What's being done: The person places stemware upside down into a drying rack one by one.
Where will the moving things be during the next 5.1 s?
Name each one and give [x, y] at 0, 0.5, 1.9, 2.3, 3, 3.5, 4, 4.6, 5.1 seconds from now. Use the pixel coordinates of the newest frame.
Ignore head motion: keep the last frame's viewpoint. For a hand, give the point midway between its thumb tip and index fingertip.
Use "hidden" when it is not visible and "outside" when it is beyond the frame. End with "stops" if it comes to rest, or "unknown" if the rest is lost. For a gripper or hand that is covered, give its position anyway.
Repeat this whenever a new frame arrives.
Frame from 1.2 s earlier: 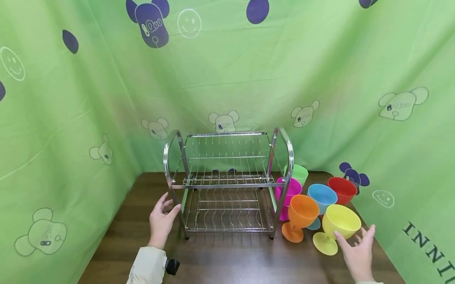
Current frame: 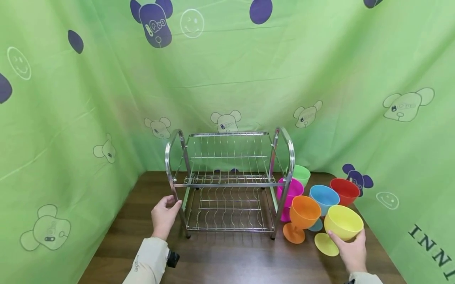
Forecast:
yellow plastic goblet: [341, 227] [340, 227] [344, 224] [337, 222] [326, 223] [313, 226] [302, 228] [287, 232] [275, 235]
left hand: [190, 199] [190, 200] [191, 201] [189, 203] [199, 211] [226, 212] [239, 217] [252, 224] [265, 231]
right hand: [355, 224] [354, 224] [352, 223] [350, 226] [341, 228] [328, 231] [318, 230] [304, 235] [290, 237]

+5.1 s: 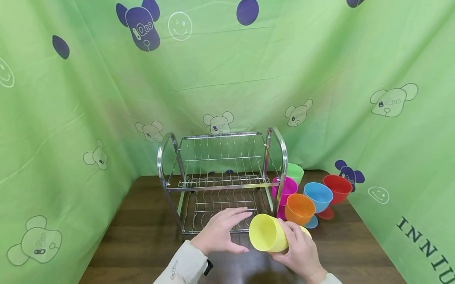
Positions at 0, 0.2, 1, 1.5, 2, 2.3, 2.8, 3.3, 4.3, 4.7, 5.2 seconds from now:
yellow plastic goblet: [272, 234] [267, 236] [257, 238] [252, 232] [249, 227] [246, 222] [249, 221] [251, 221] stops
left hand: [262, 231] [265, 235] [265, 238] [257, 232] [248, 230] [244, 230] [242, 229] [243, 231] [248, 233] stops
right hand: [286, 235] [281, 236] [268, 236] [264, 232] [274, 227] [274, 227] [272, 225] [270, 220] [271, 219] [269, 215] [266, 216]

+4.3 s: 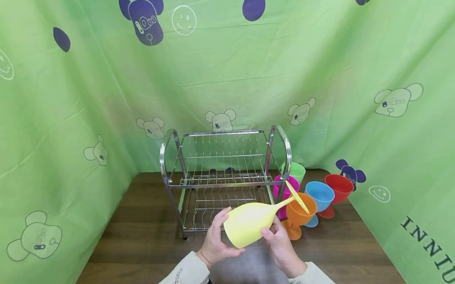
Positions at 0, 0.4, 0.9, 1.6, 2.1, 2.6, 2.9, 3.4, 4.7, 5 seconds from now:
yellow plastic goblet: [256, 221] [256, 221] [255, 220] [257, 219] [258, 211] [257, 194] [256, 182] [256, 156] [211, 123] [202, 126]
left hand: [250, 231] [251, 229] [252, 231] [243, 222] [224, 217] [196, 209] [183, 203] [186, 198] stops
right hand: [273, 218] [272, 213] [268, 215] [271, 213] [272, 204] [270, 187] [269, 175] [270, 149] [223, 117] [212, 122]

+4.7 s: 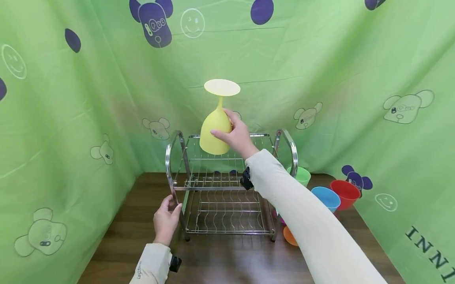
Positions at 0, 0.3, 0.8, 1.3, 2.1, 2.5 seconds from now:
yellow plastic goblet: [217, 125] [208, 129] [202, 140] [201, 149] [203, 154] [203, 154]
right hand: [229, 120] [218, 124] [212, 135] [211, 144] [217, 144] [221, 145]

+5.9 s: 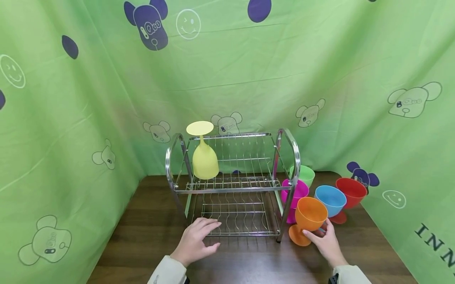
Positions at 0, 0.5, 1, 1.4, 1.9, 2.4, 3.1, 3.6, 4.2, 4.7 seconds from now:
orange plastic goblet: [309, 219] [309, 218] [309, 220] [310, 224] [311, 234] [293, 240] [276, 244] [265, 241] [256, 239] [260, 235]
left hand: [231, 232] [245, 237] [261, 239] [269, 237] [270, 239] [276, 241] [281, 244] [273, 243] [259, 240] [257, 242]
right hand: [326, 222] [321, 220] [323, 221] [325, 225] [327, 238] [309, 243] [285, 243] [275, 241] [276, 237] [285, 246]

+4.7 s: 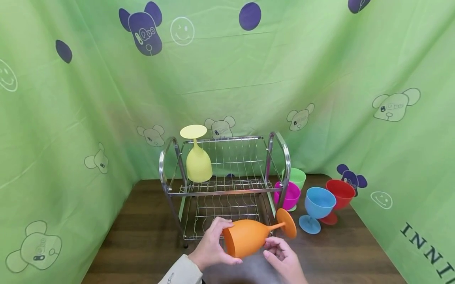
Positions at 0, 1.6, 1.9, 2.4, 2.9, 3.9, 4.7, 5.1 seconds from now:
orange plastic goblet: [253, 236] [261, 232] [259, 233] [258, 229] [257, 222] [269, 195] [266, 165] [262, 155]
left hand: [250, 243] [254, 236] [254, 236] [254, 234] [249, 229] [192, 215] [184, 207] [186, 206]
right hand: [277, 246] [277, 230] [272, 230] [270, 225] [271, 216] [284, 188] [282, 160] [277, 147]

